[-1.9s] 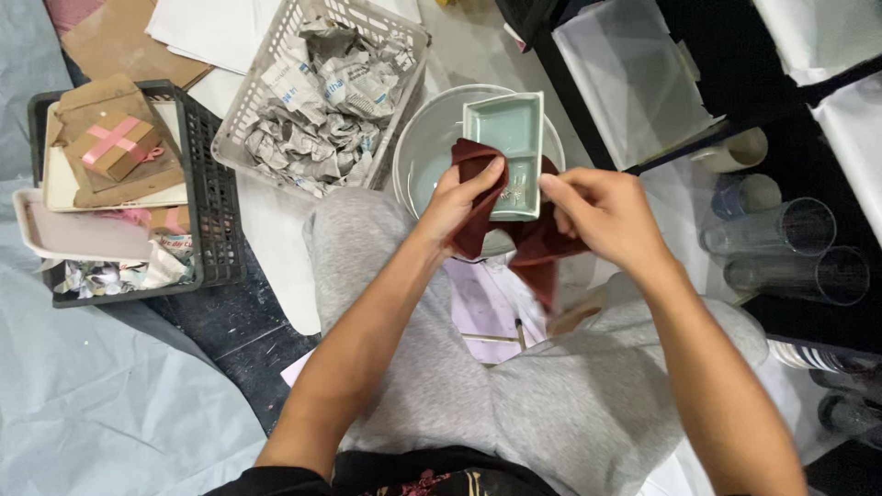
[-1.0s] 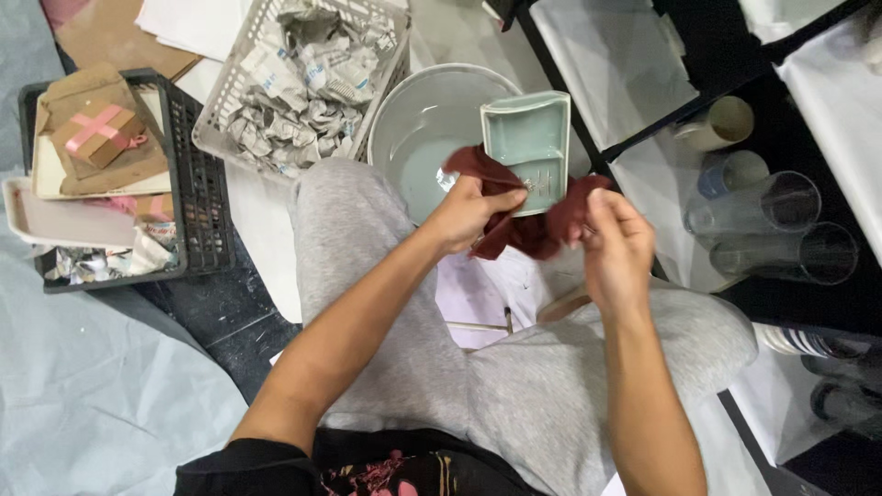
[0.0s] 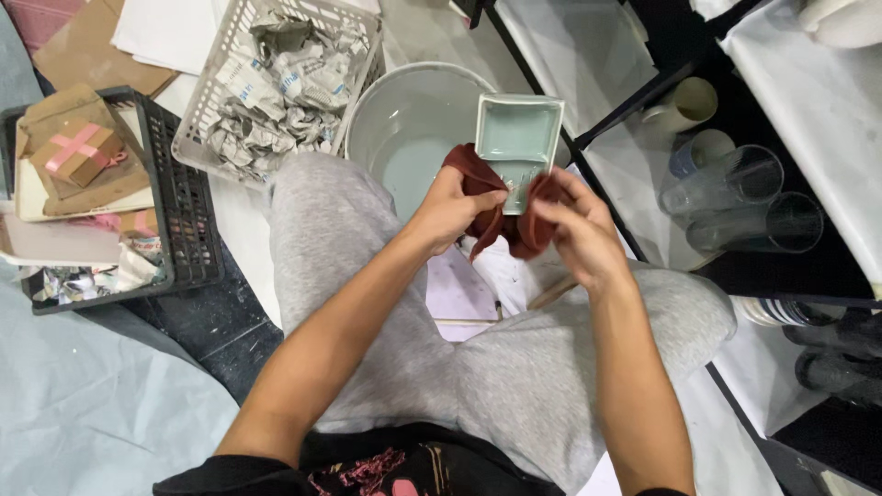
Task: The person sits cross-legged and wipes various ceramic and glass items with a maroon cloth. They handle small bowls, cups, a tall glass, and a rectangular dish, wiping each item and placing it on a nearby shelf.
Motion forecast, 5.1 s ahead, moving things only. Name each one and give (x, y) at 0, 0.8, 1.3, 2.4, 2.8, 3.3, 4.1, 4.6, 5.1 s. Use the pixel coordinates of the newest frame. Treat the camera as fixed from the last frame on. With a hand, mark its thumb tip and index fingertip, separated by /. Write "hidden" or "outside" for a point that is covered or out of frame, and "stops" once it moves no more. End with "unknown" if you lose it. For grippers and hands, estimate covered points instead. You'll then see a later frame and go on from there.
maroon cloth: (502, 215) (521, 218) (519, 226) (510, 214) (506, 218) (497, 185) (490, 211) (490, 228) (511, 240)
pale green rectangular divided dish: (517, 152) (543, 154) (554, 177) (540, 149) (547, 168) (535, 180) (529, 203) (534, 255) (560, 225)
left hand: (505, 195)/(500, 177) (518, 199)/(516, 187) (517, 211)/(522, 184) (520, 192)/(527, 178) (528, 171)/(528, 177) (529, 175)/(523, 162) (505, 175)/(497, 179) (514, 207)/(530, 196) (529, 228)/(537, 209)
right hand: (539, 199)/(539, 170) (550, 185)/(550, 206) (535, 219)/(542, 192) (559, 202)/(561, 173) (565, 201)/(567, 184) (572, 201)/(567, 181) (555, 225)/(541, 216) (559, 235)/(545, 236) (577, 208)/(572, 195)

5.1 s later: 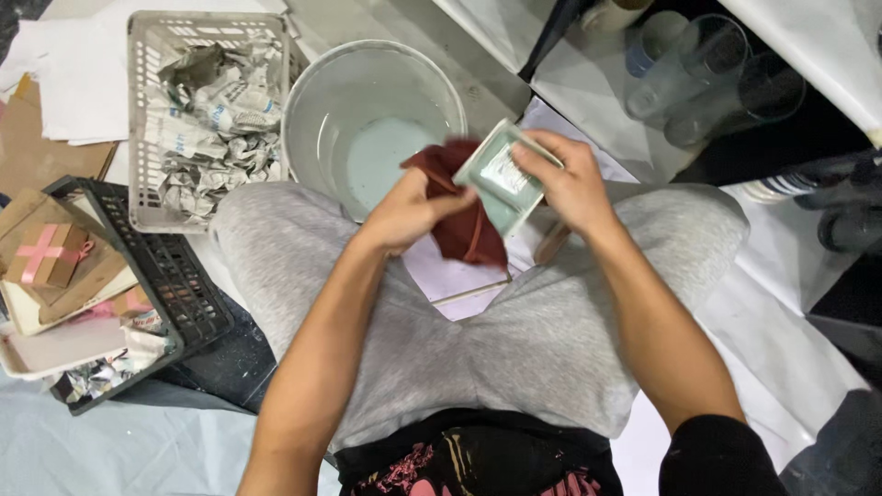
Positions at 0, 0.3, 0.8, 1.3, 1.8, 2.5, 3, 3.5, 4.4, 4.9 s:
maroon cloth: (460, 209) (467, 244) (484, 228) (612, 297) (652, 310) (574, 387) (556, 359) (569, 308) (345, 168) (340, 171)
pale green rectangular divided dish: (504, 176) (510, 235) (617, 300) (664, 412) (761, 321) (775, 244) (766, 229) (786, 258) (784, 252) (782, 247)
left hand: (472, 192)/(476, 168) (497, 195)/(499, 210) (487, 150)/(506, 169) (611, 281)/(616, 285) (606, 324)/(662, 292) (535, 445)/(541, 399) (568, 407)/(565, 341) (572, 326)/(543, 261) (310, 142)/(342, 125) (307, 152)/(333, 133)
right hand: (515, 153)/(509, 141) (508, 189)/(502, 164) (644, 266)/(640, 256) (698, 372)/(700, 309) (795, 314)/(767, 285) (791, 266)/(781, 263) (761, 263)/(766, 270) (750, 269)/(811, 270) unknown

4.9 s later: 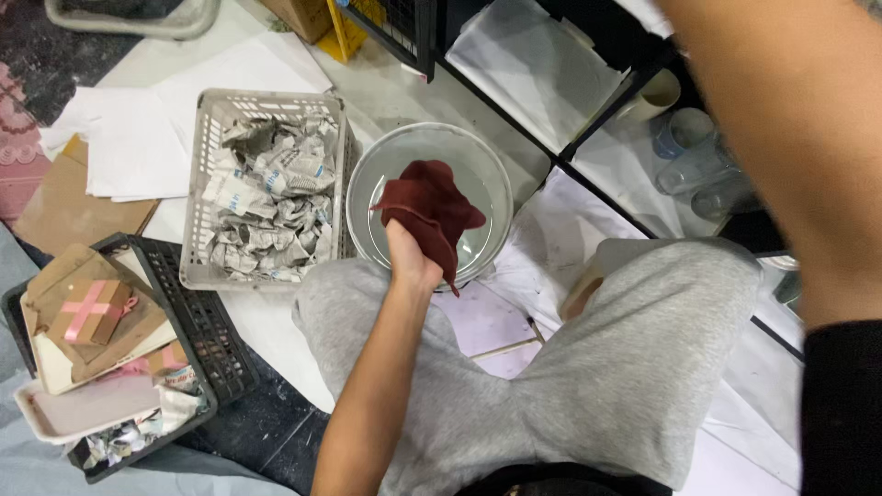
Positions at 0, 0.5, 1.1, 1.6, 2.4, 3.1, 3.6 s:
maroon cloth: (429, 211) (373, 201) (479, 227) (488, 212) (515, 255) (532, 252) (535, 237)
white patterned teacup: hidden (488, 53) (493, 184) (524, 212) (542, 271) (556, 275) (570, 270)
left hand: (402, 193)/(424, 177) (336, 191)/(366, 165) (447, 188)/(480, 174) (501, 221)/(508, 201) (518, 267)/(538, 245) (538, 265)/(550, 254) (566, 246)/(569, 233)

